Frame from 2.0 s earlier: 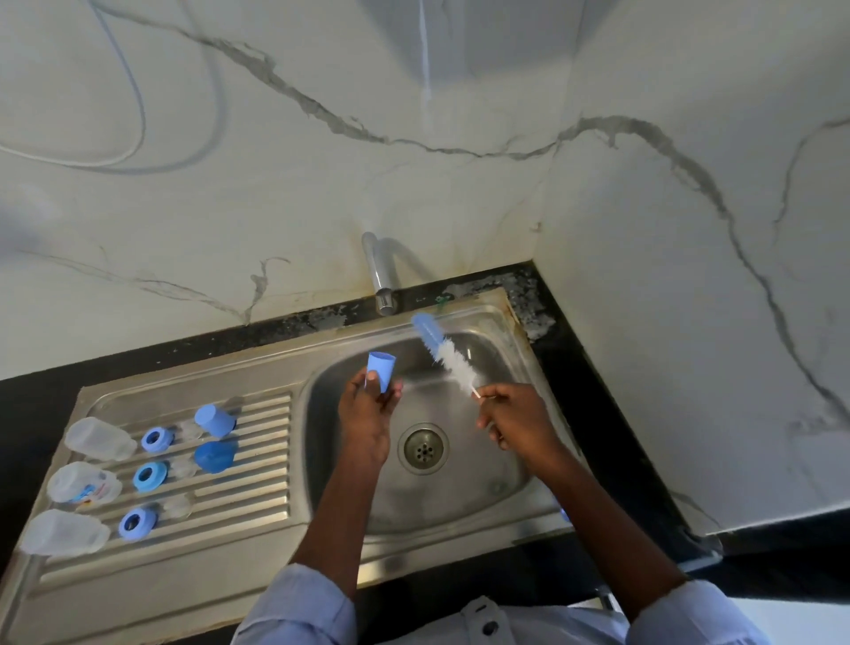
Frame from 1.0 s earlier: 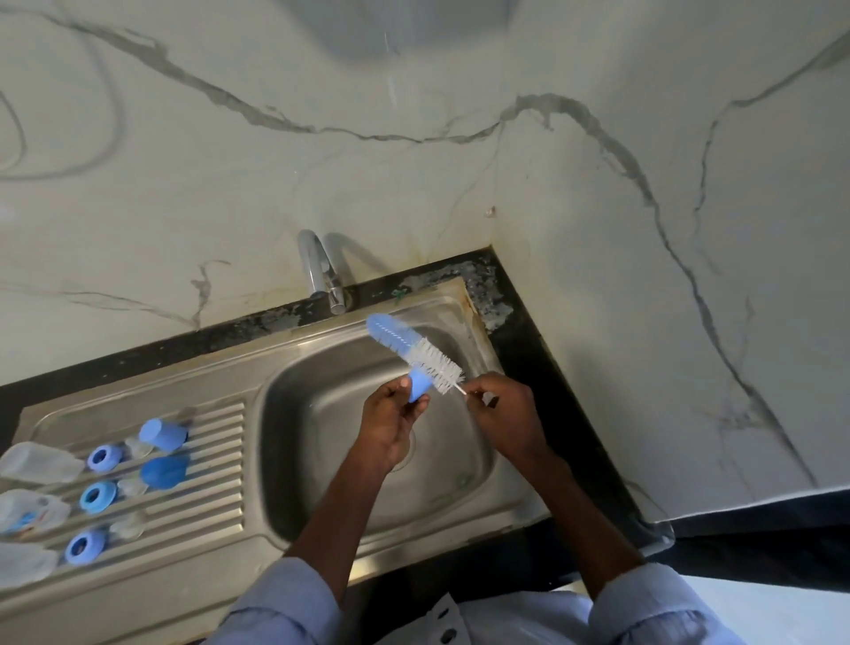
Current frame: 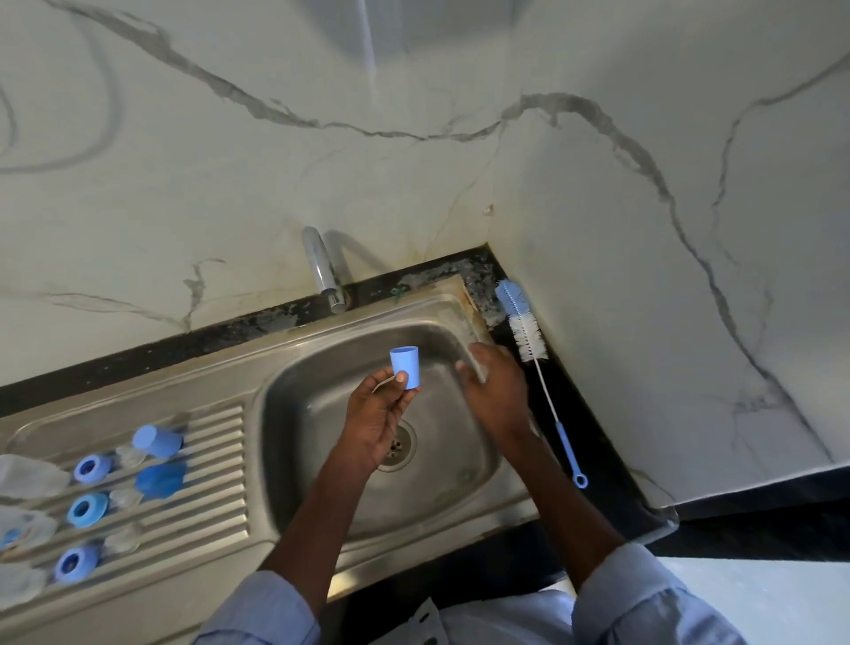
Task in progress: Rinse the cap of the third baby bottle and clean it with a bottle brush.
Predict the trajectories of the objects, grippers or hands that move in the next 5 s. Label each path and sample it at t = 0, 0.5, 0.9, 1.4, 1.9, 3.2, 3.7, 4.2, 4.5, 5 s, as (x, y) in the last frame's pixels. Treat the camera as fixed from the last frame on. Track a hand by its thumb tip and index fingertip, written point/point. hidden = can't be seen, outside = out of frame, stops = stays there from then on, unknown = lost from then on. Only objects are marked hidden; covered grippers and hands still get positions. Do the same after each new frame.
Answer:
light blue bottle cap: (405, 366) (355, 332) (338, 327) (351, 334) (340, 338) (333, 332) (355, 340) (348, 372) (348, 390) (328, 434)
left hand: (404, 380)/(400, 373) (329, 358)/(330, 348) (330, 289)/(324, 300) (318, 326)/(318, 316) (311, 323)/(317, 314) (310, 322)/(319, 314) (321, 312)/(336, 302) (301, 405)/(310, 388) (270, 459)/(278, 439) (223, 510)/(236, 478)
right hand: (452, 367)/(461, 353) (352, 349)/(360, 331) (341, 345)/(339, 323) (352, 344)/(355, 326) (335, 343)/(342, 333) (336, 348)/(342, 321) (355, 356)/(364, 328) (345, 382)/(365, 357) (343, 403)/(363, 380) (319, 454)/(330, 426)

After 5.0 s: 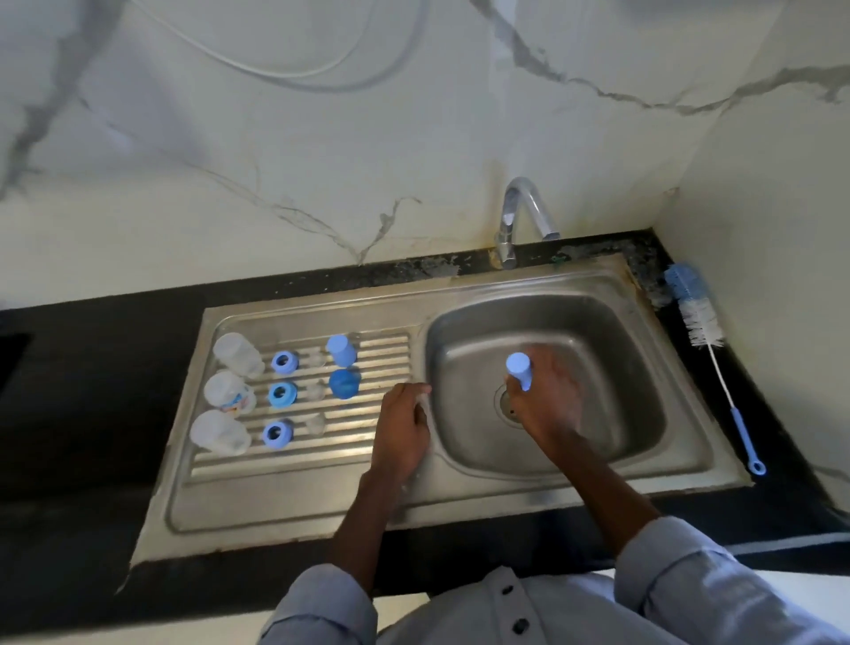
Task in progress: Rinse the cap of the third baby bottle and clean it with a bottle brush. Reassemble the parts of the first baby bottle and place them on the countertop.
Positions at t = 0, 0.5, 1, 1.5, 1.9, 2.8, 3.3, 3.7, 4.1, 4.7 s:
light blue bottle cap: (519, 368) (380, 421) (340, 415) (348, 414) stops
periwinkle blue screw ring: (284, 362) (284, 362) (284, 362) (284, 362) (284, 362) (278, 361) (250, 275) (266, 301) (226, 289) (214, 280)
clear silicone nipple: (313, 358) (313, 358) (313, 358) (313, 358) (313, 358) (313, 358) (313, 358) (313, 358) (313, 358) (293, 334)
left hand: (411, 416)/(424, 392) (316, 506)/(311, 475) (264, 492)/(261, 496) (261, 486)/(260, 482) (238, 462)/(247, 460) (199, 330)/(204, 315) (180, 307)/(187, 290) (235, 310)/(233, 284) (230, 291)/(226, 283) (212, 278)/(216, 277)
right hand: (501, 386)/(513, 364) (376, 437)/(382, 412) (335, 428)/(338, 416) (341, 443)/(362, 392) (308, 399)/(306, 370) (269, 366)/(274, 345) (240, 286)/(239, 275) (260, 291)/(268, 286) (277, 303)/(277, 303) (288, 326)/(291, 320)

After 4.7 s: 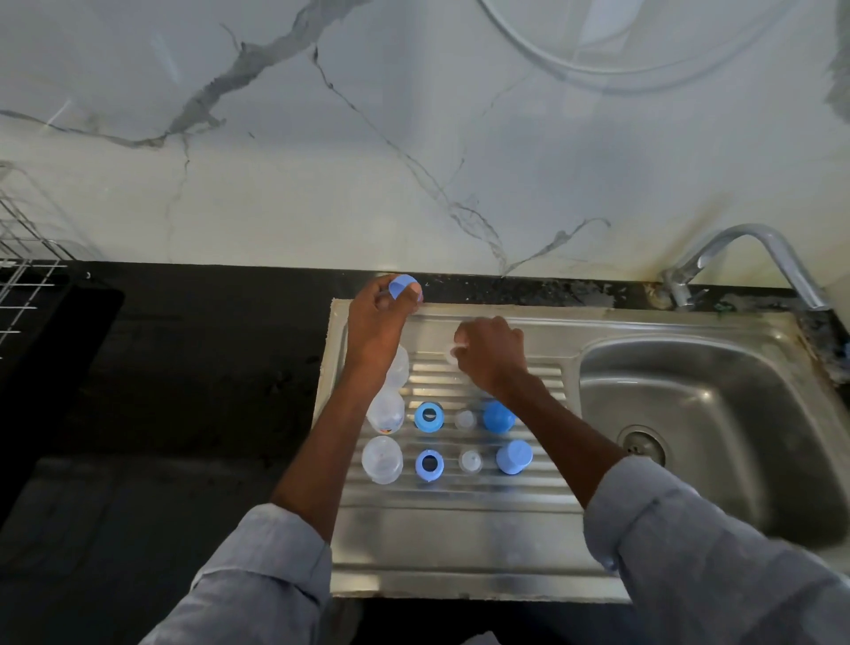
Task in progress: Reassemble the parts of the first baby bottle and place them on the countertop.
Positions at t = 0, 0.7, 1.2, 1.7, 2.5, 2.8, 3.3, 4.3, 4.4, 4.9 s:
periwinkle blue screw ring: (404, 287) (427, 300) (509, 317) (578, 320) (602, 309) (619, 312) (619, 302) (613, 308) (610, 312) (618, 315)
clear silicone nipple: (456, 354) (516, 327) (562, 308) (596, 299) (599, 308) (613, 312) (613, 301) (610, 308) stops
left hand: (413, 289)/(409, 285) (427, 286)/(439, 295) (499, 303)/(528, 317) (570, 314)/(578, 309) (590, 301)/(604, 306) (610, 315)/(624, 299) (608, 307)/(614, 296) (602, 303)/(607, 312) (600, 304)/(604, 315) (621, 298)/(622, 311)
right hand: (458, 346)/(459, 339) (526, 320)/(517, 333) (554, 324)/(566, 299) (605, 318)/(608, 297) (613, 308)/(624, 294) (633, 309)/(627, 295) (647, 298)/(623, 290) (638, 309)/(628, 312) (639, 311)/(629, 312) (623, 310)/(628, 316)

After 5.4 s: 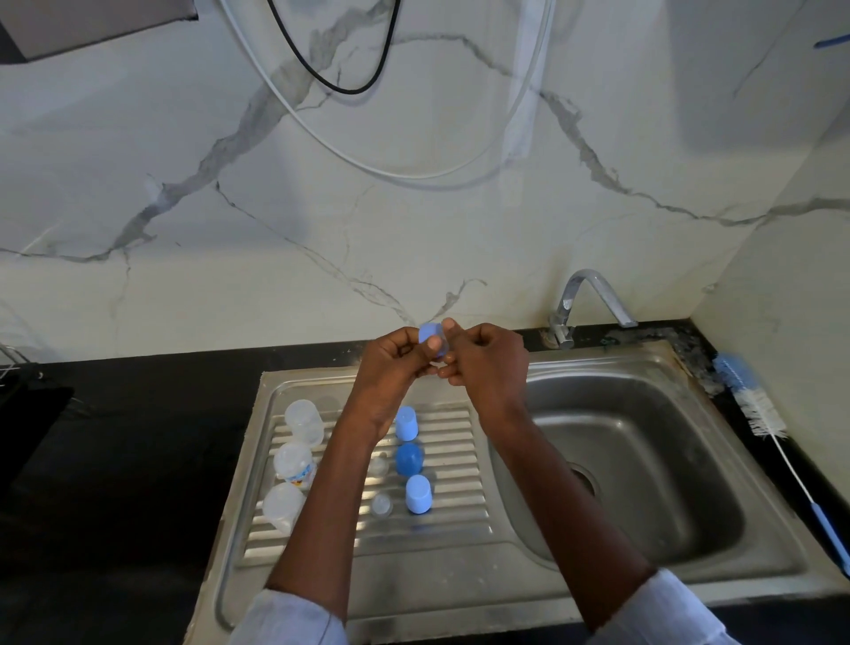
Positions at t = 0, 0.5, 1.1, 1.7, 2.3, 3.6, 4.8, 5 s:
periwinkle blue screw ring: (432, 338) (435, 342) (433, 334) (442, 342) (444, 357) (507, 364) (392, 381) (389, 395)
clear silicone nipple: (440, 342) (443, 341) (445, 335) (450, 341) (456, 348) (510, 369) (392, 382) (389, 393)
left hand: (437, 335)/(441, 346) (425, 334)/(436, 343) (432, 336)/(440, 344) (432, 337)/(439, 349) (439, 351)/(453, 354) (422, 381)/(434, 369) (378, 382)/(388, 367) (379, 396)/(385, 380)
right hand: (446, 325)/(449, 352) (445, 340)/(445, 337) (446, 336)/(449, 320) (460, 335)/(454, 340) (453, 352)/(452, 350) (491, 368)/(503, 350) (397, 392)/(391, 375) (393, 402)/(389, 385)

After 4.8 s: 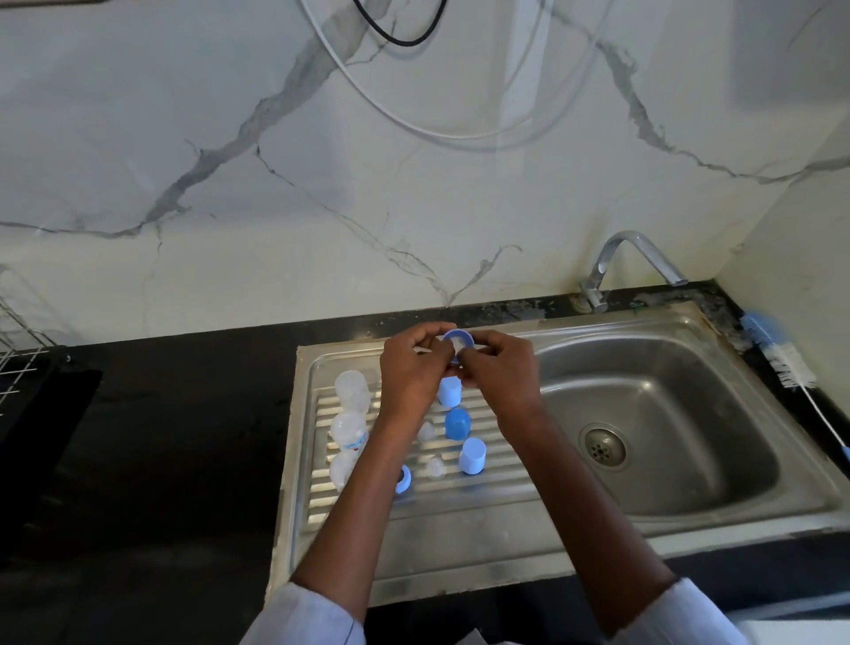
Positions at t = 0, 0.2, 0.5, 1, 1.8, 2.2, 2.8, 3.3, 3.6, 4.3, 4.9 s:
periwinkle blue screw ring: (458, 344) (456, 358) (453, 356) (415, 390) (322, 358) (292, 371) (299, 355) (382, 340) (412, 328) (449, 315) (455, 313)
clear silicone nipple: (458, 346) (456, 357) (453, 356) (432, 381) (312, 353) (281, 361) (281, 345) (364, 327) (392, 321) (427, 325) (433, 313)
clear plastic baby bottle: (352, 391) (352, 391) (352, 391) (352, 391) (352, 391) (348, 382) (411, 319) (532, 277) (584, 261) (523, 288) (496, 315)
left hand: (445, 346)/(454, 331) (445, 360)/(451, 344) (444, 366)/(446, 357) (417, 403)/(427, 389) (323, 355)/(328, 348) (290, 363)/(292, 368) (287, 343)/(310, 353) (375, 322)/(393, 335) (404, 311)/(419, 325) (447, 310)/(451, 318) (459, 318)/(454, 312)
right hand: (464, 355)/(457, 339) (461, 365)/(456, 349) (454, 360)/(452, 347) (421, 402)/(417, 372) (329, 376)/(334, 326) (334, 394)/(344, 366) (404, 314)/(426, 296) (513, 276)/(559, 240) (545, 275)/(591, 236) (528, 293)/(546, 263) (512, 297)/(504, 296)

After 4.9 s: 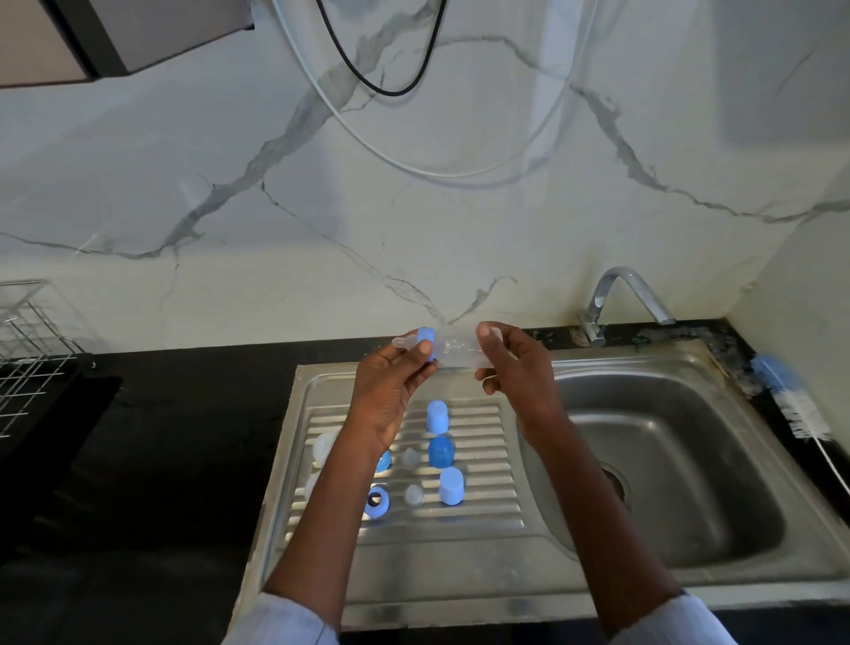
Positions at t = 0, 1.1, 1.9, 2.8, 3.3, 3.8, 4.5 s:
periwinkle blue screw ring: (426, 343) (408, 353) (413, 359) (365, 326) (392, 332) (404, 327) (402, 317)
clear silicone nipple: (405, 342) (387, 349) (392, 356) (350, 316) (402, 321) (416, 316) (415, 305)
clear plastic baby bottle: (465, 347) (444, 360) (449, 365) (392, 349) (368, 355) (379, 351) (376, 345)
light blue bottle cap: (438, 416) (438, 416) (438, 416) (438, 416) (433, 398) (489, 332) (506, 304)
left hand: (428, 348)/(428, 342) (410, 355)/(414, 352) (417, 358)/(419, 354) (391, 344)/(393, 344) (369, 351)/(362, 356) (377, 344)/(371, 351) (371, 336)/(370, 343)
right hand: (478, 331)/(476, 329) (457, 341)/(455, 346) (467, 331)/(458, 366) (445, 361)/(442, 383) (428, 398)/(432, 378) (487, 323)/(501, 310) (508, 293)/(524, 294)

